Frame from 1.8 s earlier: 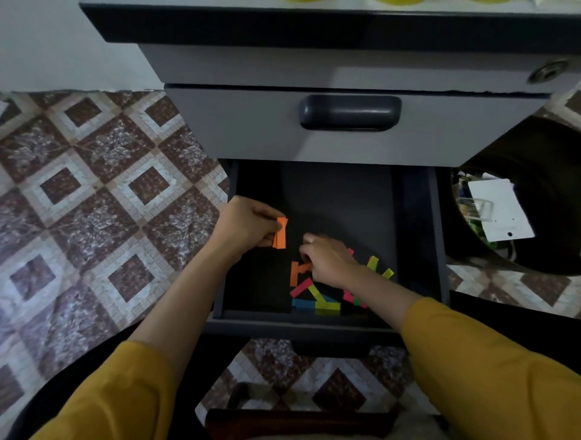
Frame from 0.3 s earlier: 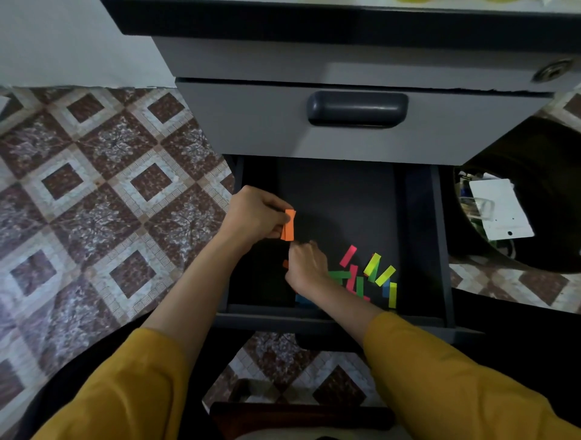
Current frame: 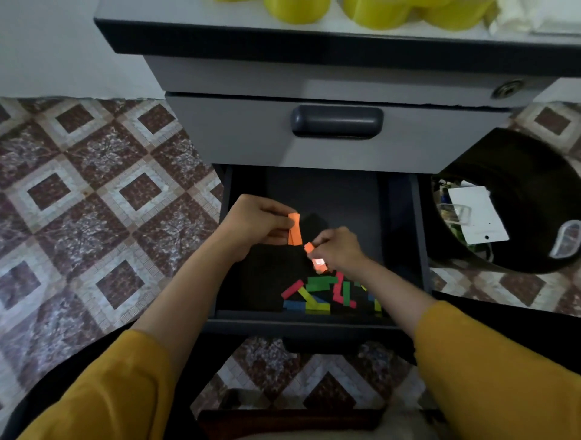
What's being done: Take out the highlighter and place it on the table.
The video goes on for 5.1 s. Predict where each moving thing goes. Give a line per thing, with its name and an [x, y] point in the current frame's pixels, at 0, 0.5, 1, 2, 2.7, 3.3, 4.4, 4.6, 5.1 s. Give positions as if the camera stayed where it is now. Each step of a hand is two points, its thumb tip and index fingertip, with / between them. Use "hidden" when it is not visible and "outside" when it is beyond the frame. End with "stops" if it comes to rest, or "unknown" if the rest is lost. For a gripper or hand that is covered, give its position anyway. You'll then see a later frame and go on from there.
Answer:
stack of orange sticky flags: [294, 229] [336, 237] [334, 231] [341, 233] [336, 226] [336, 227] [336, 233] stops
orange sticky flags: [316, 259] [349, 256] [354, 250] hidden hidden hidden hidden hidden hidden
left hand: [291, 221]/[297, 213] [327, 231]/[332, 225] [323, 224]/[327, 221] [338, 247]/[347, 223] [332, 227]/[330, 224] [334, 232]/[334, 228] [335, 228]/[337, 223] [332, 236]/[333, 231] [329, 232]/[330, 227]
right hand: [310, 252]/[309, 244] [344, 249]/[333, 240] [344, 242]/[341, 234] [344, 238]/[339, 225] [344, 237]/[344, 230] [344, 233]/[331, 236] [341, 233]/[338, 219] [343, 238]/[338, 232] [340, 239]/[334, 235]

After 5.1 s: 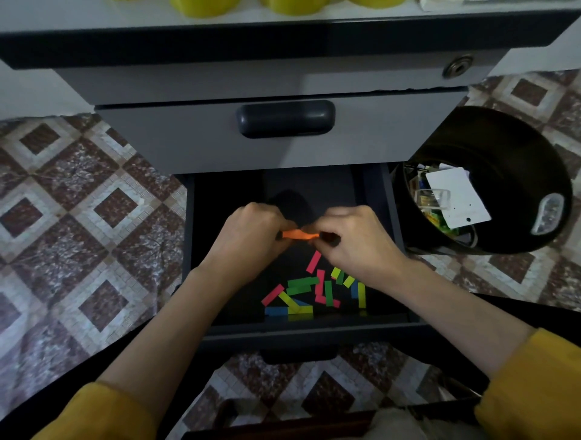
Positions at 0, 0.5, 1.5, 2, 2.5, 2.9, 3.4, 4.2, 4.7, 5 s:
stack of orange sticky flags: [300, 235] [304, 220] outside outside outside outside outside hidden hidden hidden
left hand: [297, 235]/[298, 229] [297, 221]/[302, 208] [313, 62]/[314, 48] [306, 113]/[307, 97] [296, 135]/[305, 93] [309, 109]/[313, 63] [317, 166]/[318, 163] [268, 280]/[270, 279] [278, 292]/[267, 291] [272, 288]/[269, 290]
right hand: [308, 241]/[302, 238] [324, 229]/[315, 218] outside outside outside outside [351, 189]/[348, 188] [317, 244]/[306, 248] [334, 253]/[329, 256] [327, 254]/[324, 257]

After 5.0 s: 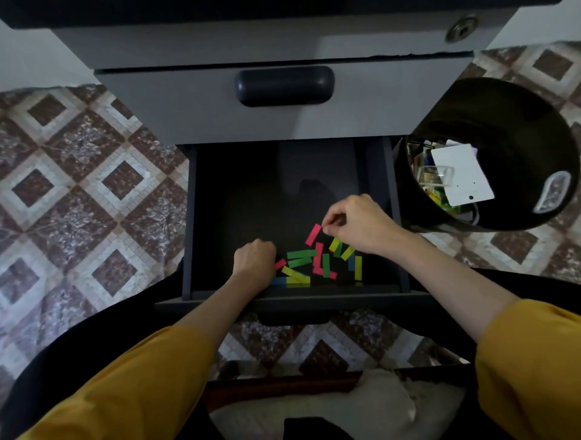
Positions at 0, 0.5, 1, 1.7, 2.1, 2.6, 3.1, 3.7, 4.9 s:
stack of pink sticky flags: [280, 264] [289, 245] [292, 225] [291, 227] [292, 222] [297, 218] [292, 215] [294, 217] [298, 224]
pink sticky flag: hidden hidden hidden [339, 252] [333, 240] hidden hidden hidden hidden
left hand: [271, 259]/[268, 261] [285, 247]/[285, 238] [292, 223]/[293, 219] [291, 224]/[292, 218] [293, 223]/[294, 221] [298, 222]/[294, 219] [294, 217]/[292, 215] [296, 219]/[294, 216] [299, 226]/[298, 224]
right hand: [323, 226]/[320, 229] [333, 221]/[329, 224] [342, 230]/[328, 230] [349, 238]/[341, 239] [342, 226]/[344, 238] [308, 225]/[303, 222] [311, 235]/[310, 235] [313, 252]/[311, 237] [315, 229]/[308, 229]

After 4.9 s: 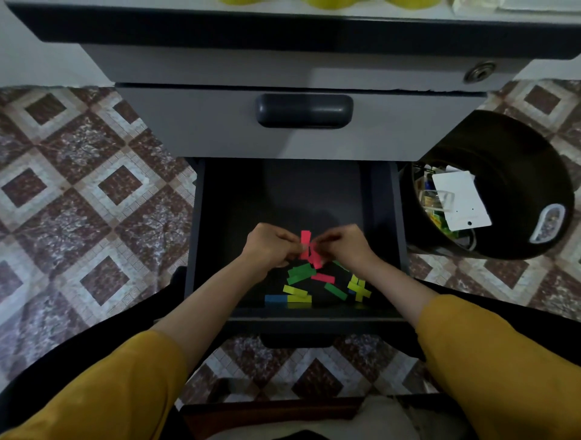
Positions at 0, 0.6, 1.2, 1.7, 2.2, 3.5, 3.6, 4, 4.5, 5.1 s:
stack of pink sticky flags: [305, 244] [304, 241] [300, 242] [303, 244] [303, 246] [311, 223] [314, 226] [314, 221] [326, 215] [314, 221]
pink sticky flag: [322, 278] [322, 278] [322, 278] [323, 279] [315, 277] [325, 225] hidden hidden hidden hidden
left hand: [305, 246]/[304, 244] [304, 240]/[302, 240] [299, 241]/[299, 241] [301, 243]/[302, 243] [303, 244]/[303, 246] [313, 227]/[314, 225] [313, 230]/[312, 226] [313, 225]/[308, 220] [293, 208]/[290, 183] [304, 226]/[307, 215]
right hand: [320, 248]/[313, 248] [308, 235]/[306, 230] [323, 256]/[312, 251] [328, 268]/[324, 272] [326, 272]/[318, 269] [323, 223]/[322, 219] [320, 225]/[319, 222] [313, 219]/[312, 215] [322, 215]/[316, 205] [302, 234]/[307, 218]

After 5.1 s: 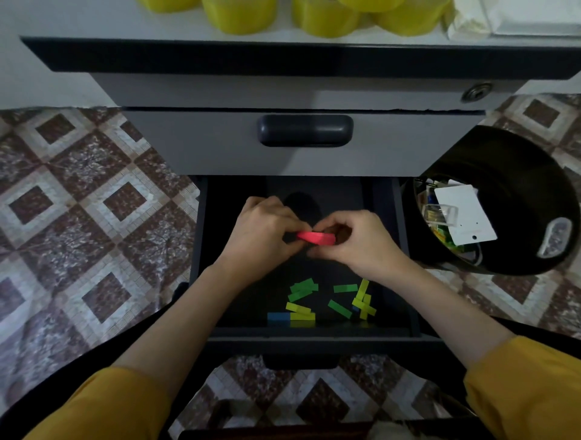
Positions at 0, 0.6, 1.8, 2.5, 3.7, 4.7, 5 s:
stack of pink sticky flags: [316, 238] [313, 239] [307, 241] [308, 237] [501, 132] outside outside
left hand: [306, 243]/[309, 231] [304, 248]/[305, 235] [302, 244]/[297, 245] [316, 233]/[315, 225] [514, 159]/[505, 122] [480, 93]/[417, 29] [444, 116]/[393, 53]
right hand: [305, 251]/[309, 235] [310, 241]/[308, 231] [319, 256]/[321, 242] [313, 239]/[306, 223] [514, 158]/outside outside outside

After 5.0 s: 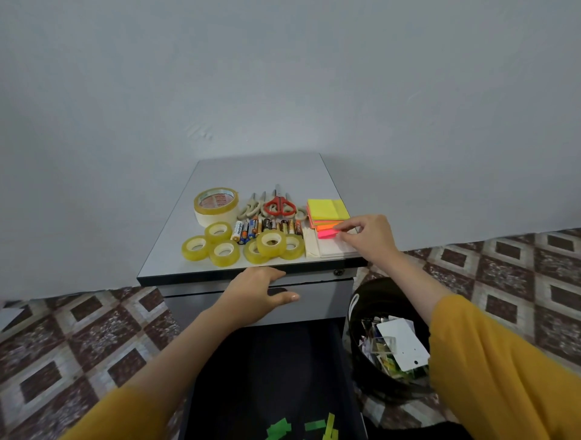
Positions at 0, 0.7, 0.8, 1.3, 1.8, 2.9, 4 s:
left hand: [301, 291]/[286, 266] [299, 301]/[285, 287] [299, 302]/[283, 292] [297, 305]/[282, 300] [312, 228]/[311, 221] [312, 239]/[314, 229] [323, 240]/[321, 228]

